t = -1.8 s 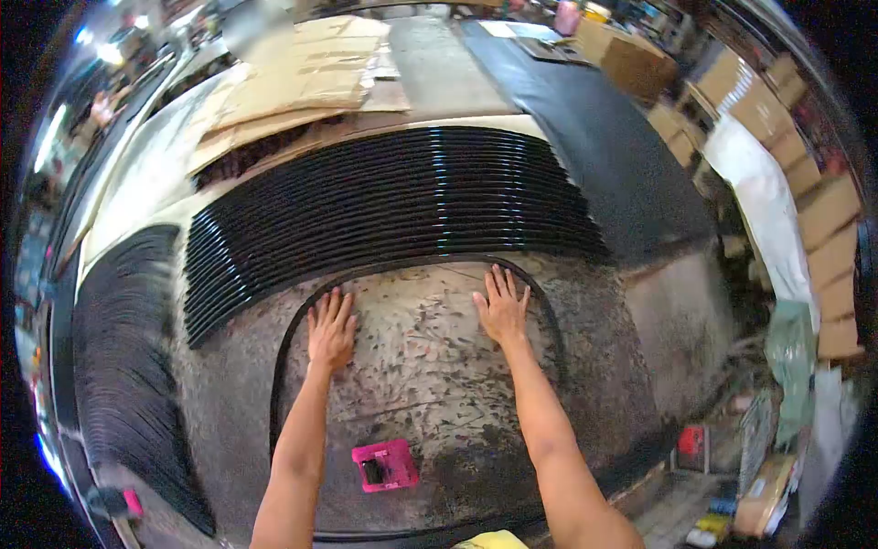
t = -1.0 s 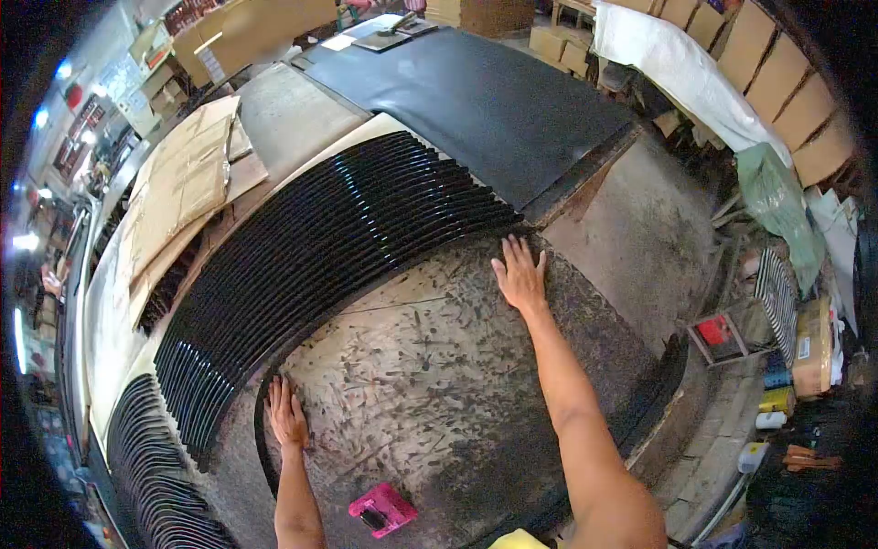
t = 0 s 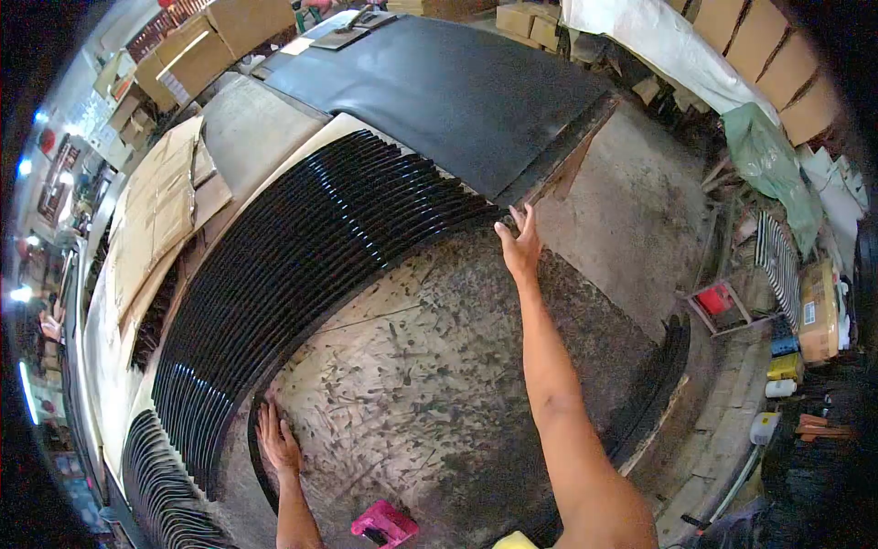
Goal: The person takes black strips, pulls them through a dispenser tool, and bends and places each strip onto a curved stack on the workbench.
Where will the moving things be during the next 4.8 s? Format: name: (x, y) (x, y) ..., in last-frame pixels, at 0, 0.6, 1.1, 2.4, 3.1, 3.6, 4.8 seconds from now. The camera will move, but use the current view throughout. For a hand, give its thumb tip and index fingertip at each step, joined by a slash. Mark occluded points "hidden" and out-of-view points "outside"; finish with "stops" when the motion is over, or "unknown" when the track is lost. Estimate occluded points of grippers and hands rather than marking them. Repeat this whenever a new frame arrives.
long black strip: (322, 318) (321, 322) (326, 317) (325, 317) (318, 320) (310, 336) (270, 373)
right hand: (498, 224)/(527, 201) (537, 195)/(530, 186) (532, 196)/(522, 188) (522, 199)/(530, 193) (531, 209)/(529, 198) (488, 235)/(515, 217) (270, 422)/(263, 395)

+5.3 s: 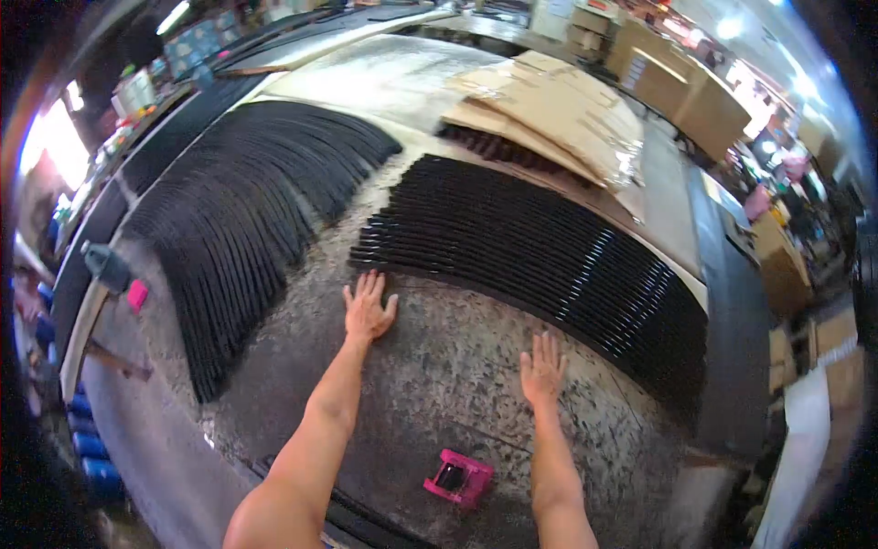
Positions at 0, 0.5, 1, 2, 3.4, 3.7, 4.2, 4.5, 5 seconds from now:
long black strip: (532, 313) (550, 299) stops
long black strip: hidden hidden outside outside (507, 516) (510, 516) (426, 475) (329, 432) (200, 361)
left hand: (394, 297)/(380, 274) (391, 347)/(381, 320) (364, 541)/(375, 523) outside/(389, 540) (371, 448)/(373, 442) (435, 487)/(446, 481) (286, 412)/(290, 408) (182, 343)/(182, 337) (95, 282)/(94, 276)
right hand: (525, 355)/(540, 336) (512, 539)/(537, 528) outside outside (472, 502)/(467, 484) (465, 497)/(460, 479) (472, 501)/(463, 483) (474, 499)/(462, 480) (400, 473)/(390, 453)

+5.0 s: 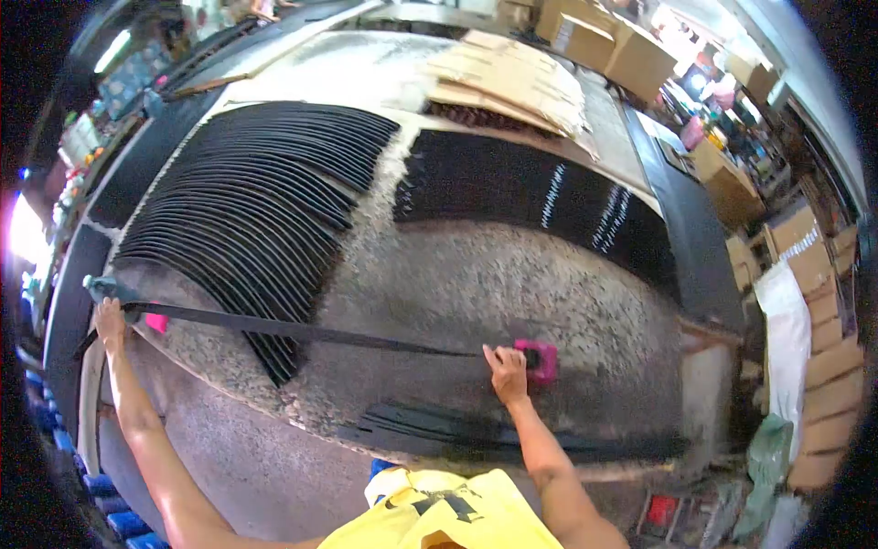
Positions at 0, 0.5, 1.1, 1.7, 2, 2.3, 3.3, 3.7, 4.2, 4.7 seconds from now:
long black strip: (288, 329) (590, 339) (719, 361) (673, 377) (634, 374) (590, 363) (338, 333) (299, 320) (596, 290) (587, 292)
left hand: (116, 307)/(113, 301) (356, 345)/(354, 336) (618, 351)/(613, 341) (565, 359)/(565, 349) (512, 352)/(514, 347) (438, 349)/(443, 343) (163, 311)/(166, 306) (97, 287)/(100, 274) (440, 298)/(434, 290) (436, 287)/(437, 293)
right hand: (496, 364)/(486, 347) (798, 339)/(800, 325) (819, 442)/(823, 434) unknown

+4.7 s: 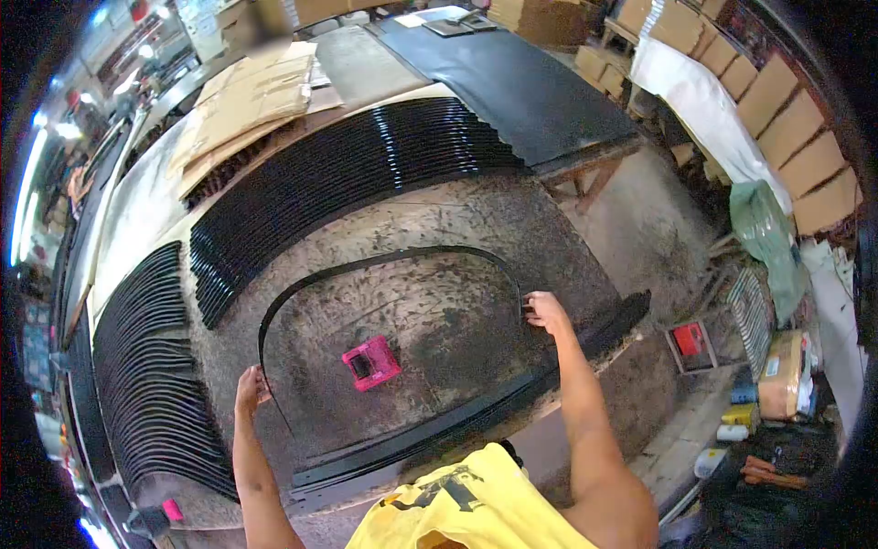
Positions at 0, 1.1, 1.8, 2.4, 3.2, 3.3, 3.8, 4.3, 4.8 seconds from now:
long black strip: (373, 259) (367, 275) (369, 235) (369, 236) (363, 236) (364, 235) (361, 238) stops
left hand: (254, 366)/(263, 366) (315, 300)/(304, 284) (324, 259)/(313, 244) (324, 261)/(315, 244) (324, 261)/(316, 245) (325, 259)/(317, 243) (319, 263)/(309, 250) (301, 308)/(281, 302) (265, 301)/(251, 292)
right hand: (528, 298)/(524, 300) (394, 271)/(392, 250) (419, 215)/(426, 198) (493, 195)/(500, 185) (530, 182)/(551, 175) (529, 182)/(551, 176) (483, 197)/(503, 188) (323, 267)/(316, 249) (317, 262)/(315, 242)

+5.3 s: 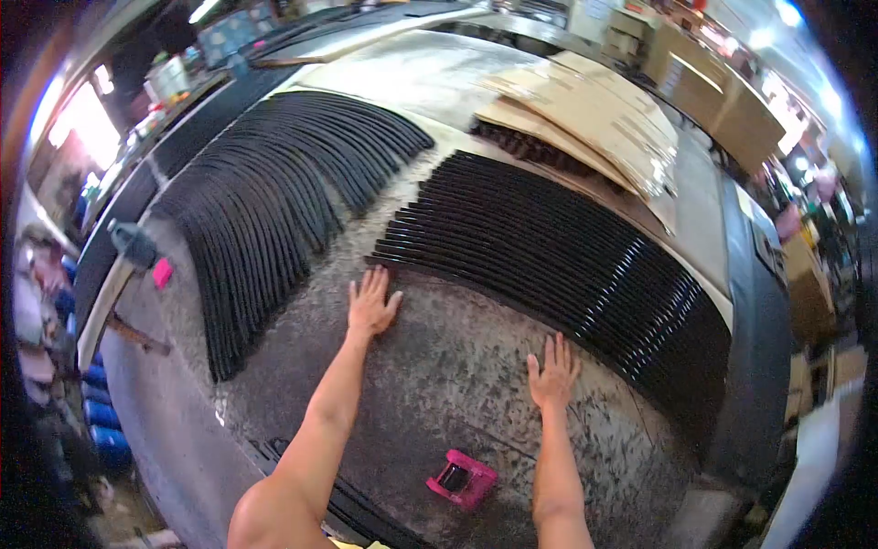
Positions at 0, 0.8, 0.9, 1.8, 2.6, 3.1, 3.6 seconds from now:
long black strip: (551, 327) (582, 335) stops
left hand: (399, 294)/(382, 269) (393, 415)/(383, 392) (408, 397)/(396, 373) unknown
right hand: (529, 356)/(551, 336) (624, 421)/(635, 412) (660, 444)/(664, 439) (711, 489)/(710, 480) (701, 488)/(707, 487) (699, 481)/(703, 482) (687, 485)/(699, 489)

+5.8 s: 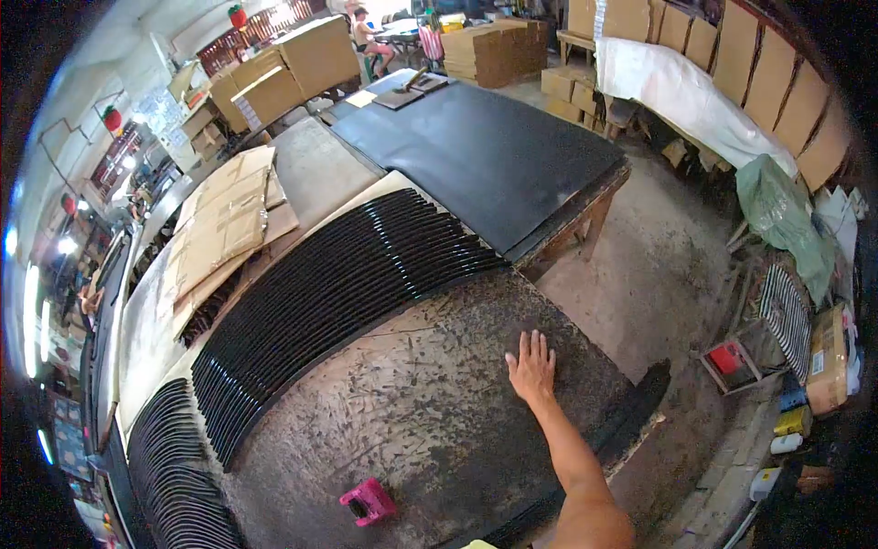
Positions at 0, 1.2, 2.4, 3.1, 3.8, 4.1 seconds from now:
right hand: (510, 356)/(527, 332) (456, 515)/(476, 490) (461, 498)/(482, 465) (465, 496)/(486, 465) (462, 507)/(481, 479) (458, 513)/(481, 486)

